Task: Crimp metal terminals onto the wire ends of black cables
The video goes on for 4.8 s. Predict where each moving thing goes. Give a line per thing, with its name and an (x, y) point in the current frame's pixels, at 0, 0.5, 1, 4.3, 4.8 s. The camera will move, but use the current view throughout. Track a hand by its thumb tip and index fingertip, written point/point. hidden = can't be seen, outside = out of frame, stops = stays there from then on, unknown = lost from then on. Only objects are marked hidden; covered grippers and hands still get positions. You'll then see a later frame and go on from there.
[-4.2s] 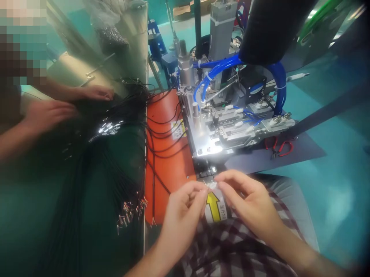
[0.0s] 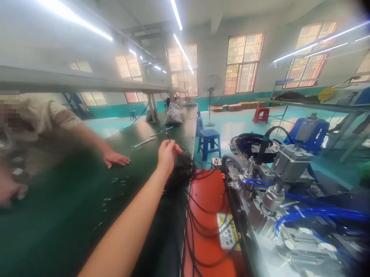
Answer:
black cable with metal connector: (180, 156) (196, 274) outside hidden hidden
left hand: (176, 139)/(178, 140) (198, 216)/(204, 215) outside unknown

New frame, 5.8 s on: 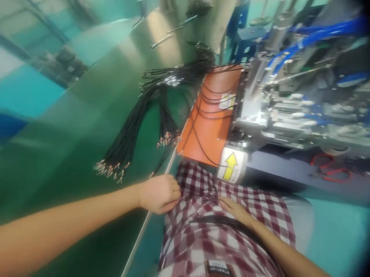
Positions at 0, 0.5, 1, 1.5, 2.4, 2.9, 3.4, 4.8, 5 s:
black cable with stripped wire ends: (202, 149) (202, 149) (202, 149) (198, 141) (193, 130) (193, 129) (193, 128) (195, 130) (195, 131)
left hand: (178, 201)/(172, 204) (177, 203)/(171, 204) (177, 203)/(172, 204) (213, 175)/(217, 171) (234, 141)/(233, 143) (235, 139)/(231, 144) (233, 140)/(231, 144) (236, 155)/(231, 156) (236, 157)/(229, 158)
right hand: (221, 202)/(217, 200) (220, 203)/(217, 200) (228, 206)/(223, 202) (244, 205)/(242, 212) (237, 138)/(236, 145) (239, 141)/(236, 146) (244, 140)/(240, 142) (237, 148)/(235, 152) (237, 149)/(236, 152)

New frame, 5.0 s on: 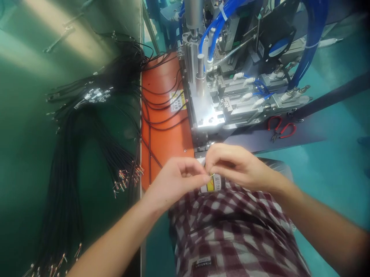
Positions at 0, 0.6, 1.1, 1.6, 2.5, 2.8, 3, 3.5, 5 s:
left hand: (213, 180)/(206, 183) (205, 160)/(201, 169) (203, 160)/(200, 168) (202, 160)/(201, 168) (204, 161)/(200, 170) (205, 161)/(201, 169) (205, 161)/(201, 169) (204, 161)/(206, 165) (206, 164)/(205, 164)
right hand: (210, 170)/(211, 176) (208, 160)/(210, 166) (207, 162)/(209, 170) (212, 162)/(203, 160) (209, 159)/(210, 164) (213, 158)/(210, 159) (210, 161)/(207, 160) (212, 163)/(210, 167) (214, 162)/(209, 163)

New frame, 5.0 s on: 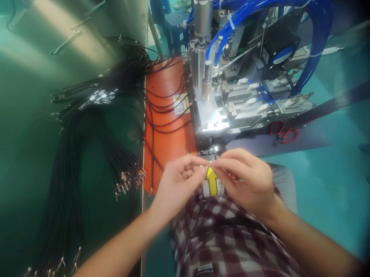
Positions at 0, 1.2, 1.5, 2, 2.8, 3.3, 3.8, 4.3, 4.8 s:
left hand: (211, 168)/(209, 168) (209, 165)/(206, 170) (206, 165)/(202, 172) (206, 168)/(204, 174) (206, 168)/(203, 173) (207, 168)/(204, 173) (209, 167)/(209, 169) (208, 166)/(207, 166) (210, 167)/(207, 172)
right hand: (219, 166)/(213, 167) (212, 167)/(212, 173) (210, 167)/(210, 174) (215, 167)/(210, 165) (216, 171)/(213, 168) (216, 171)/(211, 169) (217, 168)/(216, 174) (213, 165)/(215, 174) (215, 167)/(218, 177)

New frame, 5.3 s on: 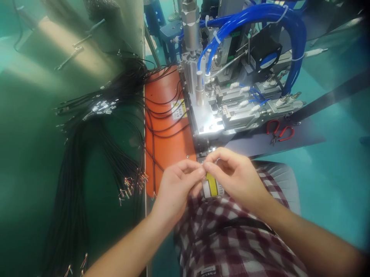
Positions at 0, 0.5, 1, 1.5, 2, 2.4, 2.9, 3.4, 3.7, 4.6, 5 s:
black cable with stripped wire ends: (156, 162) (155, 162) (157, 162) (163, 149) (163, 151) (162, 152) (163, 148) (163, 147) (164, 147) (164, 150) (164, 152)
left hand: (207, 168)/(204, 174) (204, 164)/(202, 171) (210, 166)/(209, 172) (216, 149)/(212, 160) (218, 154)/(219, 154) (216, 154)/(217, 155) (217, 153)/(214, 158) (214, 152)/(212, 159) (218, 152)/(215, 159) (216, 153)/(216, 155) (208, 152)/(214, 152)
right hand: (207, 165)/(206, 169) (210, 165)/(209, 166) (213, 166)/(215, 174) (219, 150)/(217, 153) (223, 150)/(224, 158) (221, 149)/(222, 158) (219, 148)/(222, 157) (218, 152)/(220, 159) (218, 148)/(218, 153) (219, 146)/(221, 153) (218, 144)/(220, 151)

